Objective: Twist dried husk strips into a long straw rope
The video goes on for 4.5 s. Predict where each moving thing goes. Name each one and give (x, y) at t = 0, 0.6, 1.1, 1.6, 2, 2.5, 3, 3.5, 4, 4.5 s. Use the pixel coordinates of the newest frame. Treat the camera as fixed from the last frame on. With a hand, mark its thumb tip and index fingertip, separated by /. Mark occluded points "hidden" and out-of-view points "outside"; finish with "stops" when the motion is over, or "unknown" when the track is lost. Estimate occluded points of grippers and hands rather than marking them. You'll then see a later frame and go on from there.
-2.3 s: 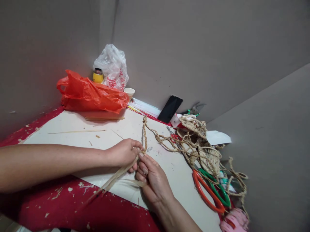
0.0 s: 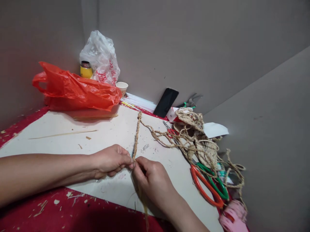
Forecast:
left hand: (136, 162)/(132, 167) (134, 164)/(131, 168) (136, 164)/(131, 168) (138, 163)/(132, 168) (133, 162)/(129, 171) (133, 174)/(134, 176) (133, 161)/(132, 168) (133, 165)/(132, 175) (133, 165)/(129, 173) (134, 169)/(126, 172)
right hand: (134, 164)/(136, 175) (133, 169)/(137, 184) (131, 193)/(140, 210) (134, 157)/(137, 175) (132, 158)/(138, 174) (128, 160)/(133, 177) (131, 162)/(132, 171) (132, 164)/(132, 174) (138, 167)/(141, 180) (125, 192)/(125, 202)

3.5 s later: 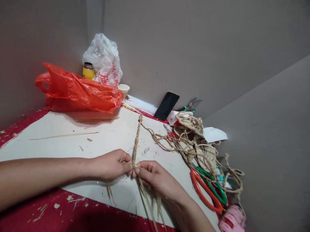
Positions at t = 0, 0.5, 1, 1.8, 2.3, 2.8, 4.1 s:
left hand: (134, 168)/(134, 179) (135, 168)/(131, 177) (135, 172)/(128, 176) (134, 172)/(124, 175) (117, 158)/(116, 165) (94, 130)/(92, 130) (124, 174)/(126, 173)
right hand: (134, 168)/(134, 178) (139, 171)/(142, 184) (126, 196)/(126, 206) (130, 164)/(135, 174) (134, 162)/(137, 171) stops

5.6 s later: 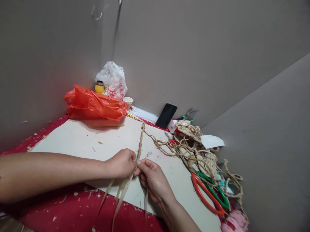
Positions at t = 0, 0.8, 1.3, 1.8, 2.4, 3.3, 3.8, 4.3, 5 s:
left hand: (137, 165)/(136, 170) (138, 175)/(138, 170) (138, 161)/(138, 156) (141, 168)/(138, 176) (145, 167)/(139, 171) (139, 169)/(136, 173) (139, 169)/(134, 172) (140, 170)/(135, 173) (140, 173)/(137, 176)
right hand: (137, 159)/(139, 169) (138, 165)/(142, 170) (141, 168)/(145, 168) (140, 168)/(142, 167) (139, 167)/(140, 165) (141, 172)/(144, 184) unknown

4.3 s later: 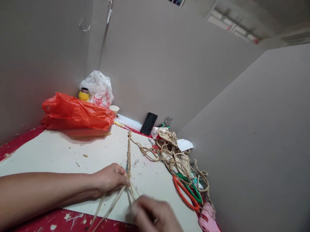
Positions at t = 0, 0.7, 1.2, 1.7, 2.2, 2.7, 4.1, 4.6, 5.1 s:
left hand: (130, 183)/(125, 186) (130, 186)/(128, 189) (128, 182)/(124, 189) (117, 206)/(121, 198) (130, 183)/(129, 186) (127, 181)/(127, 191) (132, 186)/(127, 190) (135, 185)/(131, 192) (132, 186)/(129, 195)
right hand: (128, 206)/(129, 218) (127, 186)/(132, 196) (128, 177)/(133, 192) (127, 177)/(134, 195) (131, 178)/(128, 187) (130, 179)/(126, 191) unknown

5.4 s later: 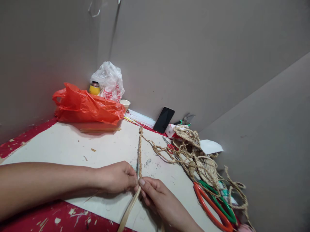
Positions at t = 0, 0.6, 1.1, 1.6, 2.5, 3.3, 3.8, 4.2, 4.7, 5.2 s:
left hand: (139, 183)/(134, 191) (136, 197)/(131, 208) outside (139, 194)/(138, 197) (135, 186)/(132, 195) (140, 192)/(134, 195) (141, 192)/(137, 196) (140, 191)/(136, 194) (136, 195)/(133, 199) (141, 186)/(139, 195)
right hand: (138, 178)/(141, 196) (140, 178)/(142, 198) (138, 185)/(144, 200) (137, 184)/(141, 199) (137, 191)/(139, 204) (127, 223)/outside (143, 179)/(139, 191) (139, 180)/(145, 203) (140, 183)/(144, 203) (143, 186)/(141, 199)

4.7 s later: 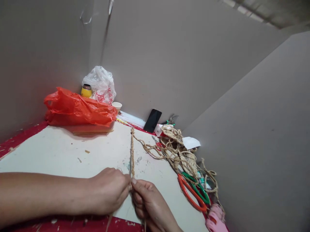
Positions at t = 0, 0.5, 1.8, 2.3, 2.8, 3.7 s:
braided straw rope: (132, 159) (133, 156) (130, 149) (132, 143) (143, 126) (142, 126)
left hand: (129, 189)/(126, 194) (133, 180)/(132, 189) (130, 165)/(127, 171) (129, 164)/(127, 167) (142, 113)/(138, 120) (144, 116)/(142, 119)
right hand: (133, 178)/(136, 196) (135, 180)/(134, 192) (145, 145)/(141, 148) (135, 121)/(136, 125) (149, 120)/(147, 123) (142, 126)/(140, 127)

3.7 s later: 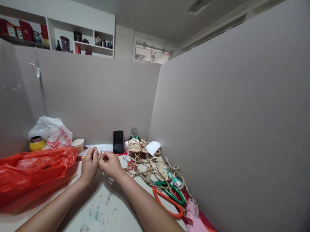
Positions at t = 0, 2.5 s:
left hand: (98, 151)/(99, 154) (84, 139)/(84, 143)
right hand: (102, 161)/(100, 162) (150, 123)/(149, 125)

